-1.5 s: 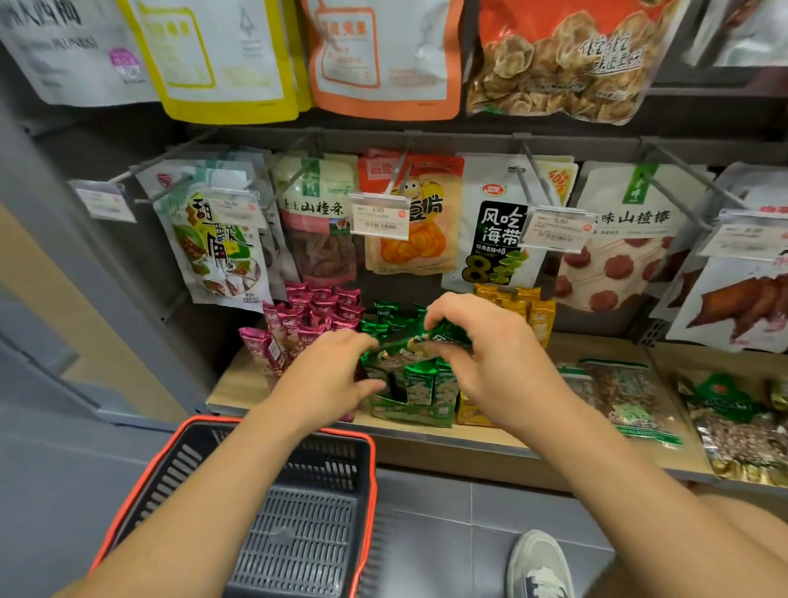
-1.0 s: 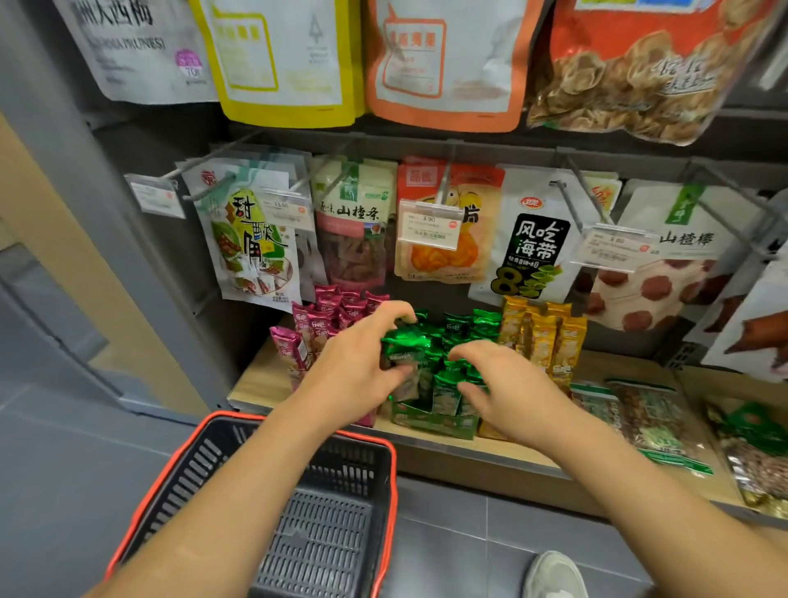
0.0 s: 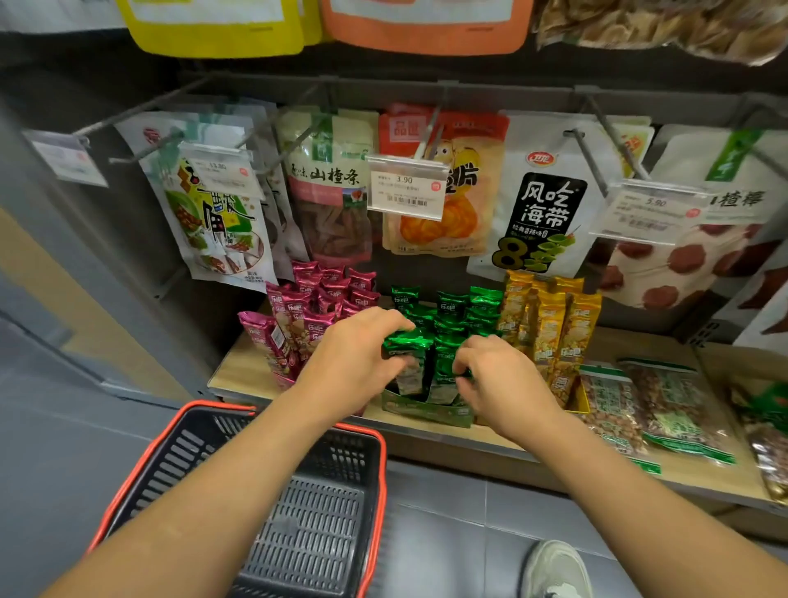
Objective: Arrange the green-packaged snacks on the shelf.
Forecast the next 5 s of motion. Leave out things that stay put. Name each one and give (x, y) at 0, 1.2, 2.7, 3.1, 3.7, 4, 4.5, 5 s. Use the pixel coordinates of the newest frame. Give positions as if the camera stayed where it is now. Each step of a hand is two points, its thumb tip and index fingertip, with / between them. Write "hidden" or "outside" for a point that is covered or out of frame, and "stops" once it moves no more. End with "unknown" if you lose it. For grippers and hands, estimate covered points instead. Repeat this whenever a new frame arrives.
long green snack packet: hidden hidden (498, 466) (516, 481) (433, 368) (426, 378) (438, 400) (507, 403)
left hand: (411, 360)/(410, 322) (402, 377)/(414, 365) (461, 374)/(456, 313) (421, 343)/(436, 317) (395, 278)/(406, 280) (373, 272)/(379, 281) (448, 330)/(435, 322) (519, 426)/(525, 401)
right hand: (456, 374)/(453, 373) (419, 340)/(422, 343) (422, 412)/(424, 343) (419, 418)/(438, 399) (416, 424)/(440, 349) (424, 416)/(417, 336) (445, 383)/(414, 364) (528, 299)/(508, 287)

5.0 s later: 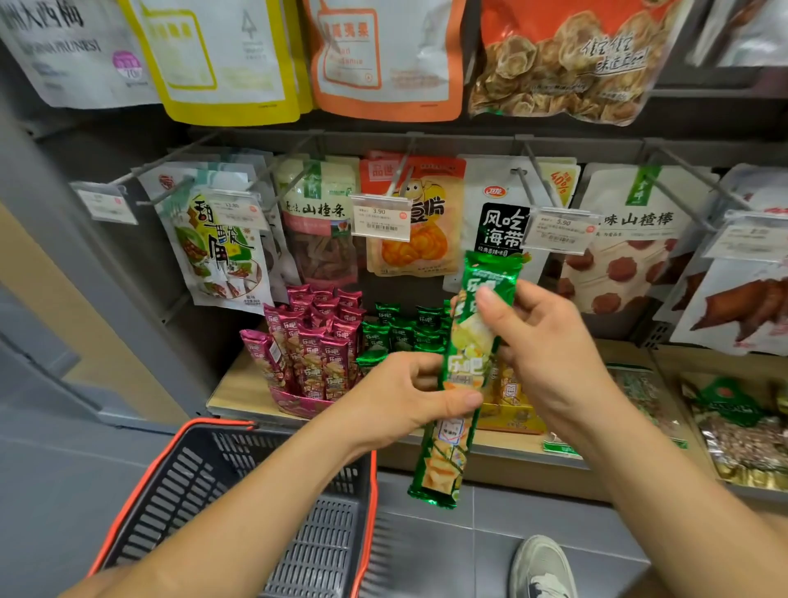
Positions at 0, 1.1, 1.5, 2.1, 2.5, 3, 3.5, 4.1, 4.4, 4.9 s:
long green snack packet: (464, 377) (466, 363) (473, 344) (461, 327) (436, 321) (416, 318) (402, 332) hidden hidden hidden
long green snack packet: hidden hidden hidden hidden hidden hidden hidden hidden (412, 321) (445, 325)
left hand: (476, 396)/(481, 379) (436, 372)/(466, 403) (412, 378)/(417, 363) (380, 366)/(387, 330) (388, 346)/(384, 323) (383, 355)/(387, 324) (397, 348)/(405, 311) (407, 389)/(400, 352) (408, 389)/(397, 349) (386, 303)/(405, 296)
right hand: (472, 294)/(460, 288) (512, 302)/(508, 287) (505, 290)/(527, 259) (501, 319)/(504, 279) (450, 329)/(449, 278) (393, 296)/(428, 270) (399, 335)/(412, 313) (398, 327)/(403, 315) (403, 308)/(403, 307) (455, 261)/(476, 229)

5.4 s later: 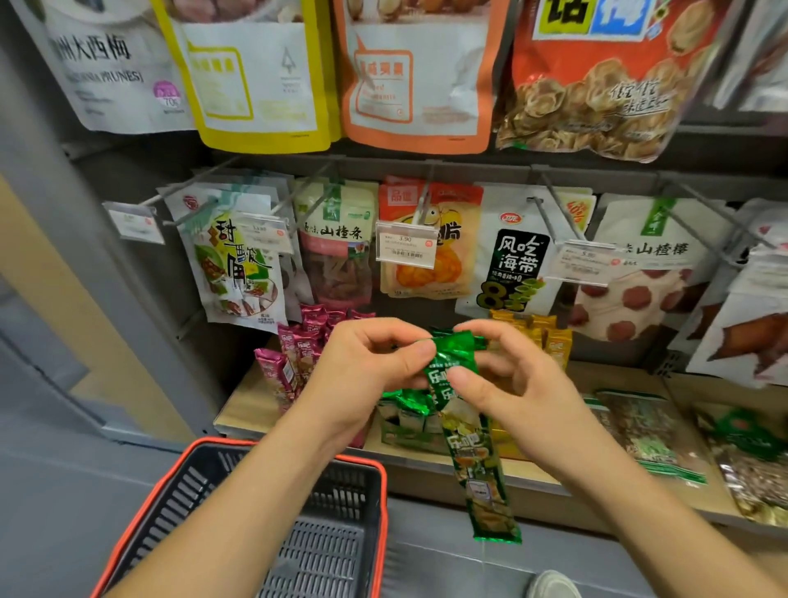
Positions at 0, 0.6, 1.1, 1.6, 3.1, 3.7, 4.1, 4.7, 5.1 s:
long green snack packet: (468, 434) (479, 380) (477, 397) (482, 375) (475, 401) (492, 399) (477, 362) (486, 355) (479, 371)
left hand: (433, 352)/(442, 348) (450, 343)/(451, 336) (388, 313)/(398, 320) (432, 370)/(440, 348) (397, 316)/(414, 309) (403, 337)/(416, 321) (370, 338)/(375, 331) (426, 375)/(430, 360) (461, 394)/(451, 367)
right hand: (448, 378)/(448, 334) (447, 389)/(455, 342) (471, 444)/(481, 378) (491, 389)/(498, 371) (448, 426)/(448, 356) (468, 418)/(460, 360) (528, 369)/(521, 340) (528, 350)/(524, 321) (506, 358)/(498, 318)

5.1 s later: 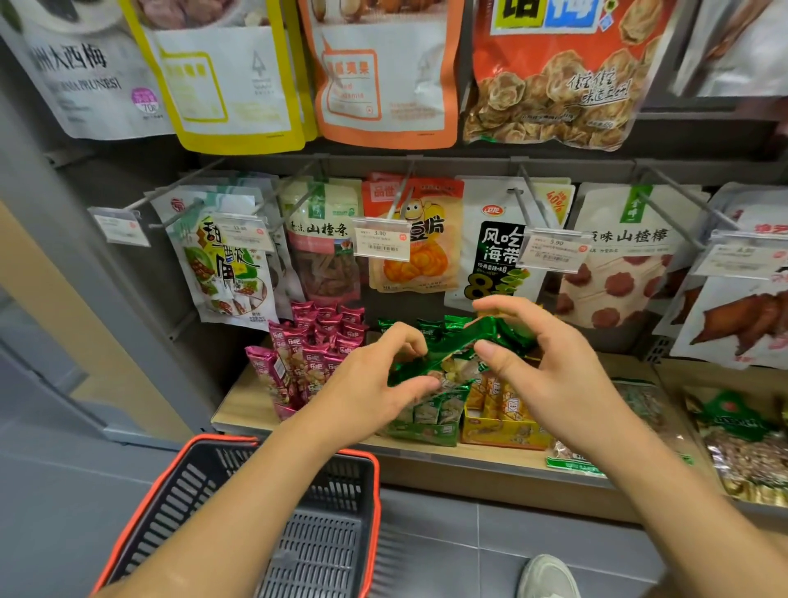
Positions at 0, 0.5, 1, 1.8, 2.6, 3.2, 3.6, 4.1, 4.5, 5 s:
long green snack packet: (453, 359) (445, 368) (455, 353) (422, 323) (398, 336) hidden hidden hidden hidden hidden
long green snack packet: hidden hidden hidden hidden hidden hidden (384, 381) (350, 395) (426, 432) (471, 437)
left hand: (439, 382)/(428, 356) (417, 392)/(418, 358) (395, 392)/(402, 358) (373, 339)/(384, 308) (377, 360)/(382, 336) (378, 392)/(381, 368) (370, 373)/(374, 368) (330, 308)/(335, 314) (370, 330)/(379, 320) (389, 331)/(400, 310)
right hand: (477, 345)/(468, 306) (488, 333)/(474, 327) (526, 296)/(513, 293) (448, 338)/(439, 295) (403, 331)/(399, 314) (400, 346)/(403, 331) (395, 375)/(395, 367) (371, 369)/(379, 327) (383, 372)/(371, 346) (406, 364)/(397, 350)

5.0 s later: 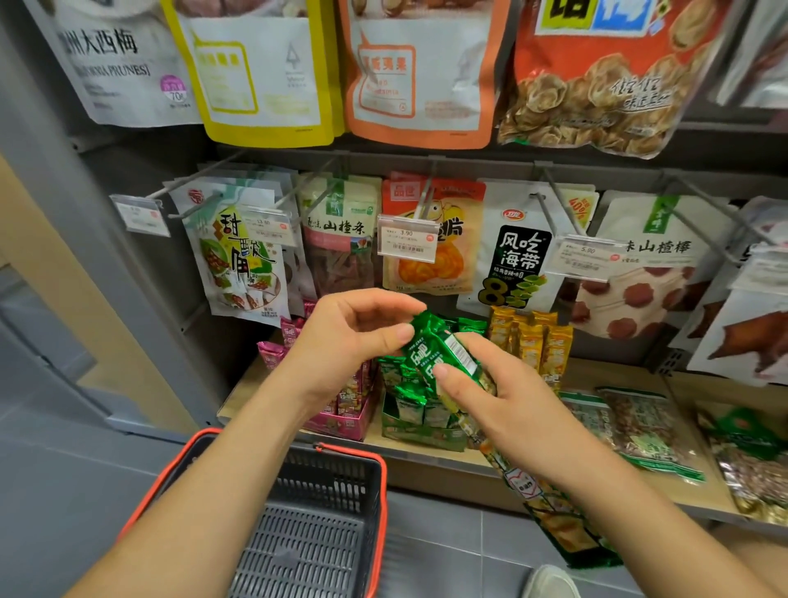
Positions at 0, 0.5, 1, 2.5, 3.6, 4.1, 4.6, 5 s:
long green snack packet: (499, 446) (512, 459) (466, 391) (474, 355) (520, 455) (537, 450) (479, 403) (471, 387)
left hand: (416, 333)/(428, 312) (423, 368)/(431, 347) (376, 344)/(386, 337) (455, 365)/(461, 342) (422, 333)/(436, 324) (428, 379)/(438, 369) (412, 395)/(422, 385) (422, 396)/(426, 378)
right hand: (433, 368)/(422, 353) (434, 388)/(419, 394) (468, 416)/(453, 386) (481, 366)/(494, 329) (442, 385)/(436, 368) (471, 441)/(463, 417) (500, 422)/(481, 372) (509, 390)/(497, 360)

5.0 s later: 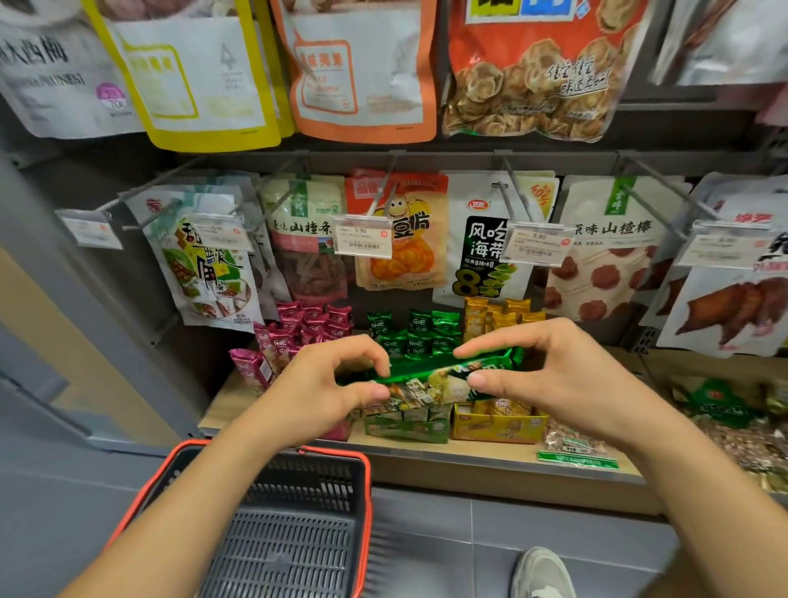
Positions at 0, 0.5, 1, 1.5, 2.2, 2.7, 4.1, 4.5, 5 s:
long green snack packet: (431, 380) (406, 390) (386, 448) (356, 428) (311, 390) (302, 385) (376, 369) hidden hidden
long green snack packet: hidden hidden hidden hidden hidden hidden hidden (364, 365) (394, 344)
left hand: (387, 392)/(389, 374) (383, 409)/(369, 392) (410, 400)/(412, 370) (331, 348)/(337, 327) (262, 321)/(255, 348) (283, 345)/(283, 322) (368, 395)/(373, 367) (362, 398)/(364, 376) (335, 341)/(347, 333)
right hand: (465, 380)/(452, 351) (474, 353)/(460, 324) (381, 374)/(395, 373) (342, 397)/(333, 349) (337, 404)/(353, 436) (388, 420)/(394, 407) (379, 358)/(383, 341) (364, 349)/(365, 350) (448, 295)/(435, 295)

